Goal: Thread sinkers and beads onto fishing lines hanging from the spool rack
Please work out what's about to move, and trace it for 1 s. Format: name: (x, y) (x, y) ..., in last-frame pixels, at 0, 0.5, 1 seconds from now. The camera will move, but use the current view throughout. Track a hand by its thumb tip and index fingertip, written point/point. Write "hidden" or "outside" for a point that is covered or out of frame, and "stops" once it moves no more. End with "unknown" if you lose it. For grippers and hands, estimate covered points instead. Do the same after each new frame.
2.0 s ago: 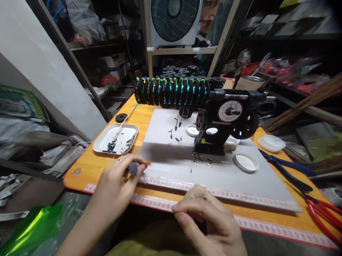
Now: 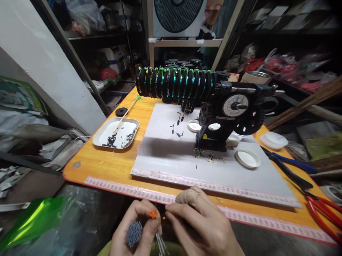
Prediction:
thin fishing line: (165, 215) (166, 215) (179, 206)
right hand: (176, 209)/(166, 213) (176, 216)/(166, 216) (186, 210)/(179, 212)

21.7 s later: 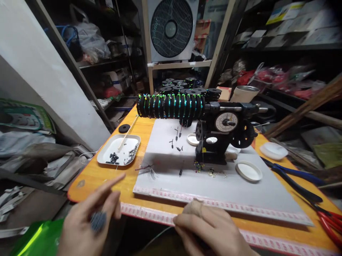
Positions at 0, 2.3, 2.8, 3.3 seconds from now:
thin fishing line: (168, 228) (172, 237) (168, 246) (182, 231)
right hand: (185, 224)/(175, 233) (186, 232)/(177, 234) (176, 247)/(169, 242) (187, 231)/(184, 239)

